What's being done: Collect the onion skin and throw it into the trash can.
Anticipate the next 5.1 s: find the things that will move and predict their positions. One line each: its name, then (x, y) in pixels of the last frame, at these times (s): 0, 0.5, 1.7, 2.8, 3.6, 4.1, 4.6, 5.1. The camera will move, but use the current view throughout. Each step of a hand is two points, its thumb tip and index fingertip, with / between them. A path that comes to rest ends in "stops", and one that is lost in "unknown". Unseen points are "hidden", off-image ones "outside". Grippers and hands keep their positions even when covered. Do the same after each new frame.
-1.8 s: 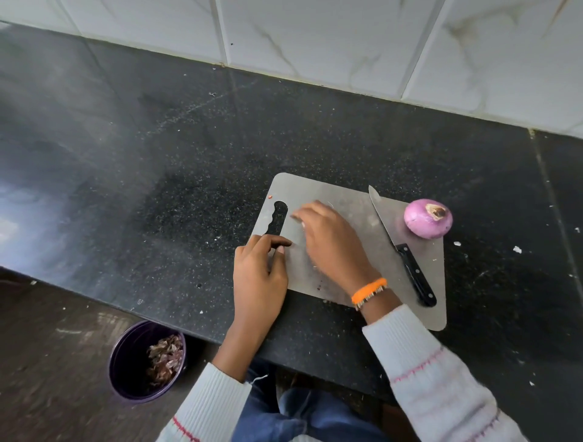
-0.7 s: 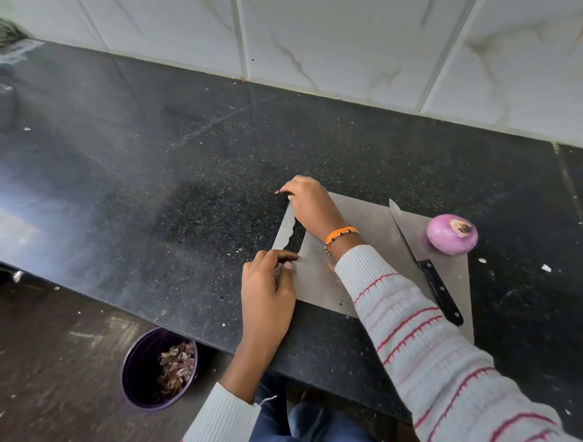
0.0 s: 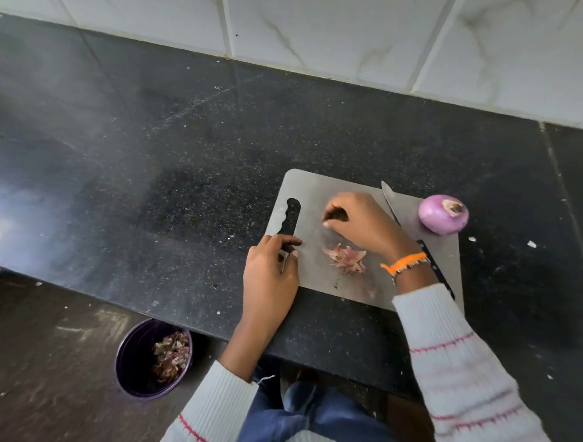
bunch of onion skins: (346, 259) (346, 259) (345, 261) (343, 252) (330, 267) (250, 276) (87, 374) (147, 352)
left hand: (291, 250)/(301, 240) (314, 271)/(317, 242) (308, 260)/(328, 242) (292, 261)/(323, 246) (290, 267)/(320, 250) (224, 286)/(239, 273) (71, 391)/(80, 376) (117, 375)/(123, 367)
right hand: (328, 222)/(323, 223) (382, 265)/(360, 232) (345, 269)/(354, 224) (354, 244)/(341, 243) (344, 273)/(337, 270) (250, 272)/(244, 266) (82, 369)/(76, 365) (147, 351)/(146, 351)

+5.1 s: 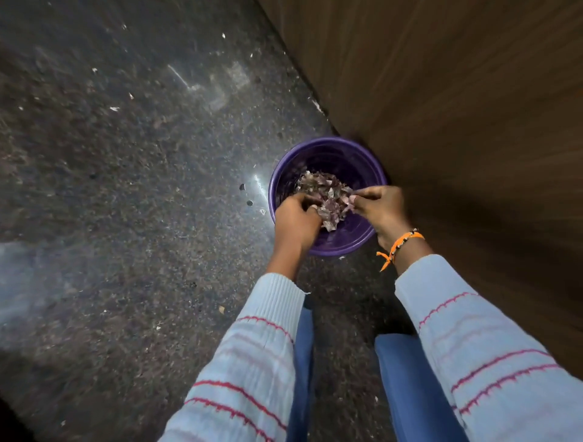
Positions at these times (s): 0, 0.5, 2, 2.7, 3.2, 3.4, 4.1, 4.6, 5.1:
bunch of onion skins: (347, 200) (338, 214) hidden hidden hidden hidden hidden hidden hidden
right hand: (349, 199)/(347, 198) (363, 199)/(356, 193) unknown

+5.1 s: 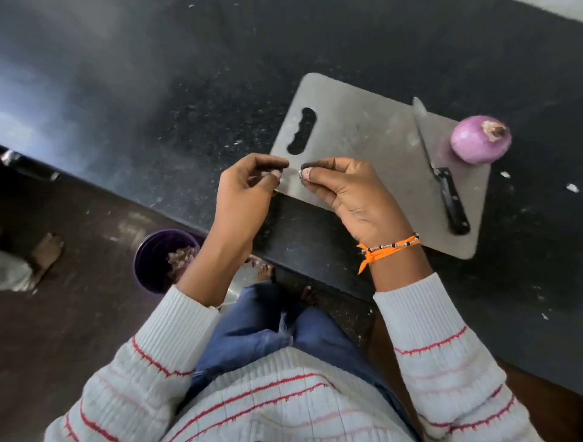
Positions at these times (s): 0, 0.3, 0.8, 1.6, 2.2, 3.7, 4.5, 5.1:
small onion skin scraps: (302, 173) (118, 221) (60, 278) hidden hidden hidden hidden hidden
peeled red onion: (480, 139) hidden hidden hidden hidden (475, 136) (460, 126) (379, 138)
black-handled knife: (440, 171) (440, 171) (440, 171) (440, 171) (440, 171) (440, 171) (442, 172) (409, 175)
left hand: (276, 172)/(289, 162) (140, 226)/(145, 214) (74, 295)/(77, 284) (123, 283)/(129, 276) (79, 271)/(80, 261) (420, 152)/(440, 134) (467, 150)/(472, 102) (394, 159)/(386, 113)
right hand: (301, 175)/(302, 168) (140, 226)/(133, 219) (82, 277)/(71, 272) (154, 259)/(149, 259) (87, 257)/(71, 258) (480, 154)/(484, 129) (449, 179)/(457, 174) (407, 181)/(418, 175)

